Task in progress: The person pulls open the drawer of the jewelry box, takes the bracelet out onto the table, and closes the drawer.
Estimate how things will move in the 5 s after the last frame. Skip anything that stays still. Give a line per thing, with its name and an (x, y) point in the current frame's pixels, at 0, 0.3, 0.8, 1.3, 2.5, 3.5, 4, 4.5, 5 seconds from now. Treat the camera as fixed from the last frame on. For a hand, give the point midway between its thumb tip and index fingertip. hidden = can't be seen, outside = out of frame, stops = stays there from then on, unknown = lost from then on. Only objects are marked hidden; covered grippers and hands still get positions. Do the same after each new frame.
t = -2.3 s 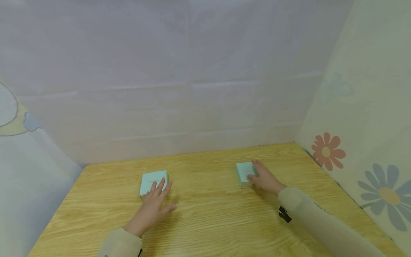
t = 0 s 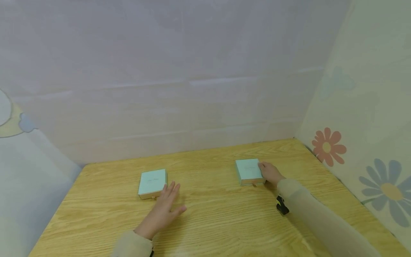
left hand: (187, 197) (191, 197) (195, 195) (202, 198) (208, 197) (215, 198) (217, 197) unknown

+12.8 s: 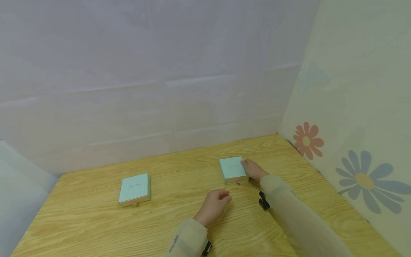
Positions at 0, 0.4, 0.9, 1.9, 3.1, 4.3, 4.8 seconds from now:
left hand: (235, 196) (236, 194) (237, 192) (241, 187) (246, 181) stops

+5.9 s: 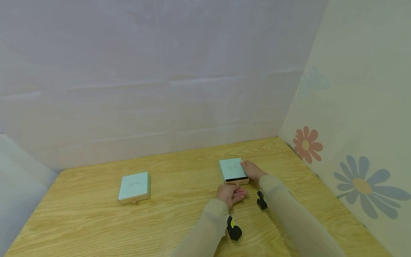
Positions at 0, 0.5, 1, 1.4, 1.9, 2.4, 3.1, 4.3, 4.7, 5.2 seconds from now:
left hand: (245, 186) (245, 187) (246, 189) (246, 190) (247, 191) (248, 193) (249, 194) (250, 195) stops

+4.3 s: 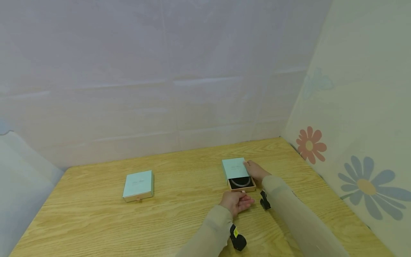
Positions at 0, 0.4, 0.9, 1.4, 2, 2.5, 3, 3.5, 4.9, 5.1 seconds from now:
left hand: (253, 195) (252, 196) (253, 197) (253, 198) (254, 199) (255, 200) (254, 200) (255, 200) (257, 203) (257, 203)

